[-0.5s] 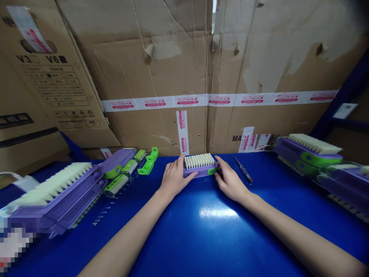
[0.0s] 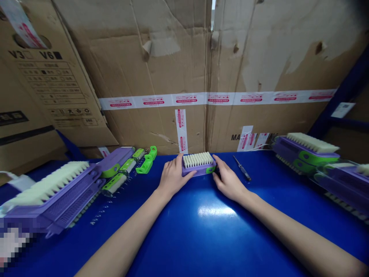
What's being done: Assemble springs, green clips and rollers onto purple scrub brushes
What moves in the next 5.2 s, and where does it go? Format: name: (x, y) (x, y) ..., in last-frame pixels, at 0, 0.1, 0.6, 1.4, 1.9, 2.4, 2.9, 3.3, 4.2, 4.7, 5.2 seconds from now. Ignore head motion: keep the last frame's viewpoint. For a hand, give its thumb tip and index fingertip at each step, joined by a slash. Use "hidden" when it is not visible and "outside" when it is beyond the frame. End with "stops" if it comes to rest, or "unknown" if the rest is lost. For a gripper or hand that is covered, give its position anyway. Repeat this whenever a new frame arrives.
purple scrub brush with white bristles: (198, 164) (199, 164) (198, 163) (205, 169) (205, 171) (195, 166) (190, 163) (193, 160) stops
left hand: (194, 171)/(184, 154) (194, 171)/(184, 154) (192, 172)/(184, 154) (186, 168)/(187, 159) (199, 184)/(198, 161) (196, 175)/(189, 160) (189, 169)/(175, 155) (184, 169)/(178, 157) unknown
right hand: (215, 173)/(212, 156) (215, 173)/(212, 156) (215, 173)/(210, 155) (225, 159)/(222, 153) (209, 176)/(210, 155) (210, 172)/(214, 155) (213, 173)/(212, 157) (213, 176)/(209, 160) stops

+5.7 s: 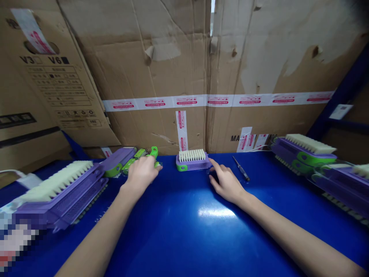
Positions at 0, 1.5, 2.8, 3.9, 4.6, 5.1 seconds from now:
flat green plastic clip: (157, 164) (188, 181) (184, 182) hidden (197, 177) (200, 175)
long metal coil spring: (104, 213) hidden (116, 223) (219, 168) (221, 170) (221, 172)
left hand: (160, 165)/(153, 165) (188, 174)/(186, 171) (142, 190)/(135, 190) (204, 174)/(200, 170) (202, 180)/(203, 175) (202, 176)/(203, 179)
right hand: (212, 176)/(208, 159) (212, 176)/(208, 159) (203, 194)/(193, 174) (204, 173)/(203, 169) (204, 175)/(205, 169) (203, 177)/(202, 171)

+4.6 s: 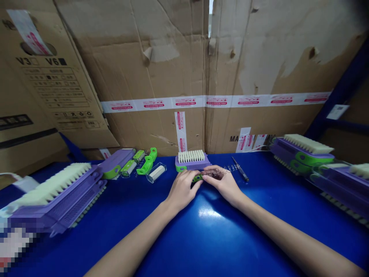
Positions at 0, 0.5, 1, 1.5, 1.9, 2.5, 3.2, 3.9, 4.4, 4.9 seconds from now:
long metal coil spring: (221, 171) (220, 174) (222, 172) (222, 171) (220, 171) (222, 170) (220, 179) (219, 183) (219, 180) (218, 179)
left hand: (202, 181)/(202, 176) (202, 177)/(203, 180) (195, 173)/(198, 173) (193, 180)/(196, 168) (194, 187)/(198, 173) (202, 183)/(195, 172) (200, 179)/(198, 170) (200, 177)/(201, 167) (201, 180)/(201, 167) (200, 180)/(201, 168)
right hand: (203, 176)/(204, 170) (202, 178)/(202, 172) (203, 177)/(205, 171) (203, 176)/(205, 170) (201, 179)/(204, 174) (202, 178)/(205, 174) (201, 182)/(199, 173) (201, 182)/(198, 177) stops

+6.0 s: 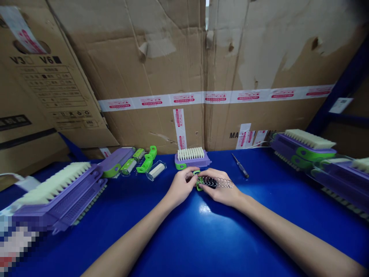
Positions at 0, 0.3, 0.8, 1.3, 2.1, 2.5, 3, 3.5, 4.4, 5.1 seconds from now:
long metal coil spring: (216, 182) (213, 183) (214, 175) (212, 173) (215, 178) (221, 177) (221, 174) (212, 176) (212, 173) (215, 169)
left hand: (199, 176)/(201, 171) (200, 177)/(202, 170) (199, 176)/(201, 169) (200, 178)/(203, 169) (201, 179)/(205, 170) (202, 178)/(207, 171) (200, 175)/(205, 173) (200, 175)/(204, 179) (204, 180)/(207, 178) (205, 178)/(207, 183)
right hand: (201, 185)/(197, 179) (202, 185)/(197, 178) (202, 182)/(198, 181) (202, 183)/(198, 183) (202, 183)/(198, 179) (201, 179)/(201, 176) (201, 179)/(201, 175) (203, 179)/(197, 173) (203, 176)/(199, 175) (203, 176)/(201, 180)

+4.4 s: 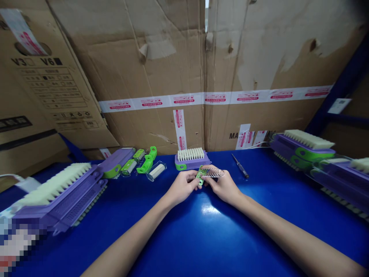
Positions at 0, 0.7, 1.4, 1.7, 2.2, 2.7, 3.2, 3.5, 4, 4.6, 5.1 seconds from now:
long metal coil spring: (212, 173) (215, 170) (212, 172) (217, 176) (212, 175) (200, 165) (204, 170) (208, 171) (208, 182) (214, 180) (206, 168)
left hand: (204, 181)/(207, 178) (205, 178)/(207, 183) (206, 179)/(204, 186) (205, 182)/(204, 188) (206, 182)/(206, 187) (203, 177)/(203, 170) (204, 181)/(201, 166) (207, 190)/(202, 168) (205, 188)/(199, 169) (205, 187)/(198, 170) (208, 186)/(199, 171)
right hand: (203, 176)/(199, 175) (203, 176)/(201, 181) (201, 178)/(200, 179) (202, 179)/(202, 173) (202, 180)/(200, 174) (203, 178)/(199, 169) (200, 179)/(197, 174) (202, 175)/(197, 173) (205, 175)/(198, 171) (201, 184)/(197, 173) (201, 180)/(198, 179)

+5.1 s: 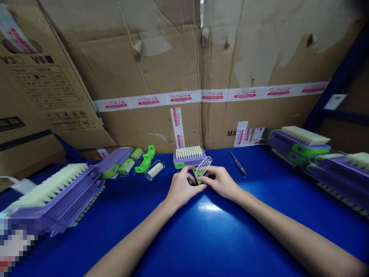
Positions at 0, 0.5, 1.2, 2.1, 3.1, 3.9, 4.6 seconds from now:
flat green plastic clip: (198, 177) (195, 175) (194, 178) (197, 180) (200, 181) (208, 176) (207, 179)
long metal coil spring: (204, 166) (194, 167) (192, 166) (206, 165) (208, 160) (209, 155) (205, 158)
left hand: (206, 184)/(197, 169) (202, 182)/(191, 173) (202, 184)/(188, 177) (202, 182)/(194, 182) (203, 184)/(192, 182) (166, 163)/(159, 163) (161, 164)/(159, 164)
right hand: (199, 178)/(196, 177) (198, 179)/(196, 170) (198, 179)/(194, 167) (199, 179)/(195, 167) (200, 175)/(197, 163) (205, 166)/(209, 152) (203, 169)/(205, 155)

